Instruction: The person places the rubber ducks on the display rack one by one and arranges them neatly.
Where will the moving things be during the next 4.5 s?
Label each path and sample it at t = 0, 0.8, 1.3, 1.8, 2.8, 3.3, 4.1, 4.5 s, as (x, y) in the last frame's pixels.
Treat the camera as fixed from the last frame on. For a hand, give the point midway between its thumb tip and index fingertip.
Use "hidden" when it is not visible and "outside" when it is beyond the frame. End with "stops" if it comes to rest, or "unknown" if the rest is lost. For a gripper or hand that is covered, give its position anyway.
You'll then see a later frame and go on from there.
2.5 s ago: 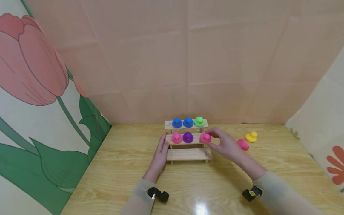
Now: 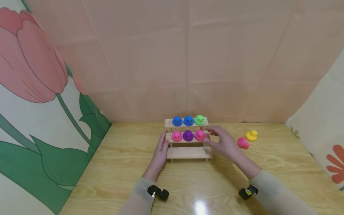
green rubber duck: (231, 143) (231, 143) (231, 143) (231, 143) (231, 147) (232, 148) (229, 146) (224, 146)
right hand: (211, 135) (234, 138) (240, 143) (239, 144) (239, 150) (238, 149) (236, 147) (229, 147)

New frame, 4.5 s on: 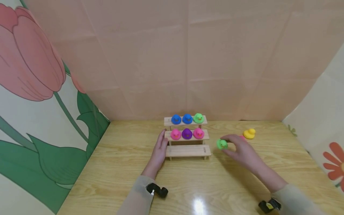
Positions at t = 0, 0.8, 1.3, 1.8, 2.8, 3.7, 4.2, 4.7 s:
green rubber duck: (223, 144) (199, 150) (186, 150) (179, 151) stops
right hand: (228, 145) (205, 151) (192, 150) (185, 151) (184, 152) (184, 152) (188, 151) (202, 149)

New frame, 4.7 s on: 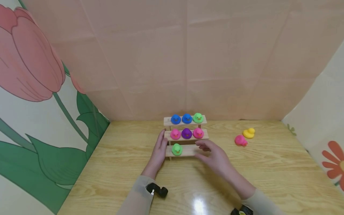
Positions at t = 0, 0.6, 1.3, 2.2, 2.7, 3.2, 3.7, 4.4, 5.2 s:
right hand: (202, 149) (225, 144) (245, 140) (248, 141) (247, 140) (247, 140) (247, 140) (247, 140) (244, 140)

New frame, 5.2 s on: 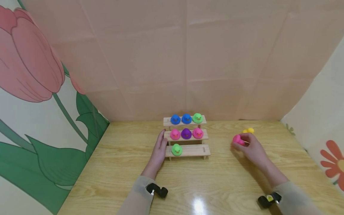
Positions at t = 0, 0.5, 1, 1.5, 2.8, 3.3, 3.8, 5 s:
pink rubber duck: (238, 140) (233, 138) (219, 140) (205, 146) (189, 150) stops
right hand: (243, 140) (236, 138) (223, 140) (210, 146) (195, 151) (195, 151) (194, 151) (224, 142)

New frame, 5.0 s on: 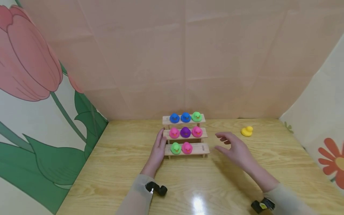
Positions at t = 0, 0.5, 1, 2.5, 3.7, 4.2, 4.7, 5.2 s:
yellow rubber duck: (247, 131) (247, 131) (247, 131) (247, 131) (245, 135) (244, 135) (242, 136) (236, 136)
right hand: (223, 141) (240, 135) (252, 131) (251, 130) (251, 136) (250, 136) (247, 136) (242, 136)

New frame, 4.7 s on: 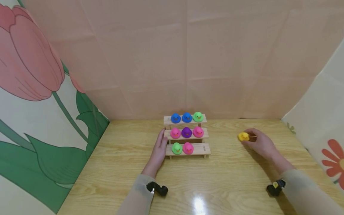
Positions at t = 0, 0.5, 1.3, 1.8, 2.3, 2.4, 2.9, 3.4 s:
yellow rubber duck: (243, 137) (237, 137) (227, 140) (218, 143) (208, 145) (206, 146) (202, 148) (200, 148)
right hand: (249, 137) (244, 137) (234, 140) (226, 144) (215, 147) (214, 147) (209, 148) (208, 148)

